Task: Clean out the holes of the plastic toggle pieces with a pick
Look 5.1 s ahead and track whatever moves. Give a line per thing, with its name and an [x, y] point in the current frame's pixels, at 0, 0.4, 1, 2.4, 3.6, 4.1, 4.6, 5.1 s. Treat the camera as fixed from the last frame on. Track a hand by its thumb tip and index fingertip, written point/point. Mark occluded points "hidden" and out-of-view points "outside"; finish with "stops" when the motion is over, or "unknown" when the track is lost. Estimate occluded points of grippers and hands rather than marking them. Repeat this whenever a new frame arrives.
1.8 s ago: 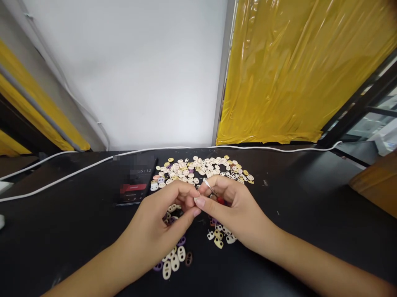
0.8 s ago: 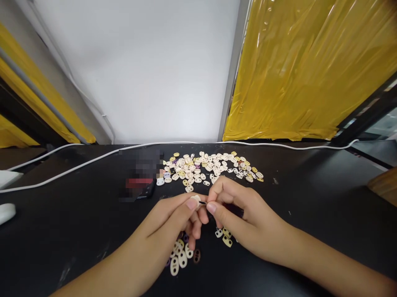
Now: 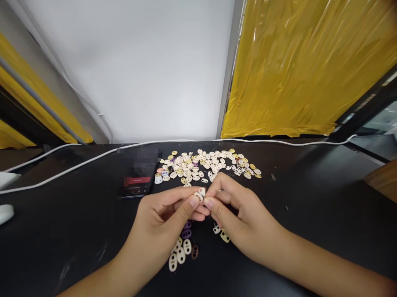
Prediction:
red-handled metal pick: [208, 199] [223, 199] [233, 187] [227, 175] [229, 173] [211, 193] [206, 209] [225, 202]
cream plastic toggle: hidden hidden hidden hidden hidden [194, 190] [200, 207] [201, 195]
left hand: [204, 198]/[209, 196] [203, 193]/[208, 196] [192, 200]/[198, 208] [182, 164]/[187, 168] [186, 163]/[190, 166] [197, 194]/[204, 196] [199, 208]/[211, 216] [202, 198]/[209, 200]
right hand: [205, 201]/[211, 207] [207, 201]/[208, 200] [219, 199]/[224, 207] [223, 178]/[216, 176] [224, 173]/[224, 176] [215, 195]/[206, 200] [216, 212]/[215, 221] [214, 201]/[209, 209]

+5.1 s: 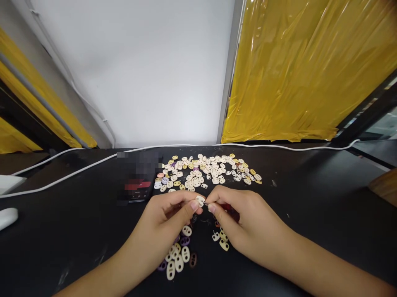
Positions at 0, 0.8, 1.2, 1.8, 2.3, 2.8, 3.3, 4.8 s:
red-handled metal pick: [225, 209] [222, 205] [230, 193] [225, 197] [223, 191] [227, 193] [225, 197] [225, 194]
cream plastic toggle: [200, 200] [204, 209] [201, 203] [202, 205] [197, 201] hidden hidden hidden
left hand: [201, 204]/[208, 207] [205, 211]/[205, 227] [203, 204]/[207, 208] [203, 204]/[209, 208] [195, 202]/[207, 199] [192, 199]/[197, 201] [189, 197]/[193, 207] [197, 198]/[198, 210]
right hand: [213, 208]/[208, 215] [208, 207]/[207, 213] [214, 193]/[218, 205] [208, 198]/[212, 208] [212, 195]/[214, 205] [215, 197]/[218, 206] [214, 198]/[213, 210] [216, 194]/[212, 203]

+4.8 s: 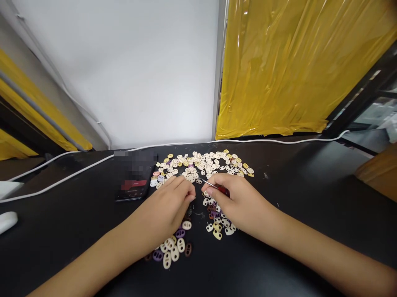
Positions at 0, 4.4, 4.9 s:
red-handled metal pick: [217, 187] [183, 183] [193, 168]
right hand: [209, 188]/[205, 196] [177, 194]/[173, 194] [184, 173]/[182, 177]

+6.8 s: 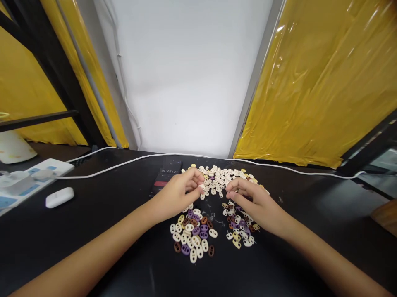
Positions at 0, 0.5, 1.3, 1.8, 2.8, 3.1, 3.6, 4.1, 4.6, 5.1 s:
red-handled metal pick: [236, 191] [228, 202] [227, 208] [234, 203] [244, 206] [250, 202] [250, 187] [249, 190] [246, 189] [232, 201]
cream plastic toggle: [202, 187] [215, 200] [217, 202] [216, 198] hidden hidden hidden hidden hidden hidden
cream plastic toggle: hidden hidden hidden hidden hidden hidden hidden hidden [213, 172] [220, 194]
left hand: [201, 189]/[206, 187] [217, 203]/[218, 196] [221, 205]/[222, 198] [219, 201]/[220, 194] [204, 206]/[210, 213] [205, 208]/[212, 214] [197, 178]/[204, 180] [206, 178]/[208, 183] [213, 177]/[216, 176] [222, 196]/[222, 192]
right hand: [228, 191]/[226, 194] [226, 203]/[223, 210] [225, 209]/[223, 216] [224, 206]/[224, 208] [236, 213]/[241, 220] [238, 208]/[248, 214] [238, 186]/[244, 195] [238, 189]/[241, 195] [237, 189]/[240, 195] [232, 200]/[229, 208]

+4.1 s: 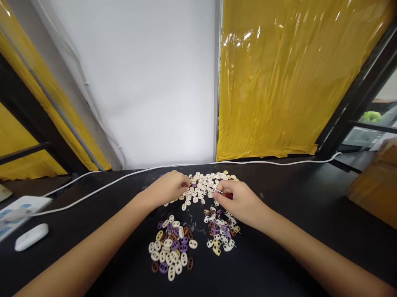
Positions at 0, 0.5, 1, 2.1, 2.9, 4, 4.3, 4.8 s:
red-handled metal pick: [225, 194] [222, 194] [205, 209] [212, 213] [211, 222] [208, 215] [212, 212] [206, 217]
cream plastic toggle: hidden [189, 182] [196, 207] [193, 205] [198, 217] [200, 214] [193, 209] [198, 212]
left hand: [187, 188]/[189, 193] [190, 187]/[194, 185] [194, 207]/[194, 202] [193, 206]/[193, 200] [198, 215]/[200, 212] [198, 211]/[202, 209] [193, 205]/[194, 203] [199, 212]/[199, 204]
right hand: [215, 195]/[219, 201] [213, 196]/[217, 202] [204, 209]/[203, 217] [207, 211]/[202, 217] [206, 222]/[203, 229] [208, 216]/[205, 223] [211, 212]/[206, 217] [205, 216]/[206, 228]

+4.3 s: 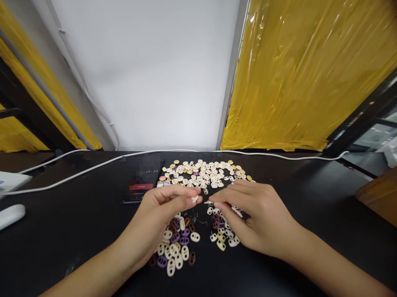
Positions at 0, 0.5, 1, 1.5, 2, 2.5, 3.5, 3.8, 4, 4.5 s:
red-handled metal pick: [221, 205] [213, 210] [210, 207] [224, 203] [223, 207] [227, 201] [250, 167] [240, 166] [227, 164] [232, 172]
cream plastic toggle: [195, 199] [201, 202] [199, 202] [201, 202] [203, 202] [196, 198] [187, 213] stops
left hand: [200, 197]/[200, 195] [206, 205]/[206, 197] [205, 203]/[203, 198] [208, 205]/[204, 192] [208, 205]/[197, 184] [203, 200]/[200, 194] unknown
right hand: [220, 206]/[213, 210] [212, 209]/[213, 223] [207, 208]/[208, 220] [209, 204]/[207, 201] [207, 207]/[205, 204] [210, 200]/[213, 207] [242, 166]/[242, 172] [236, 168]/[230, 165] [227, 171]/[219, 165] [228, 171]/[228, 174]

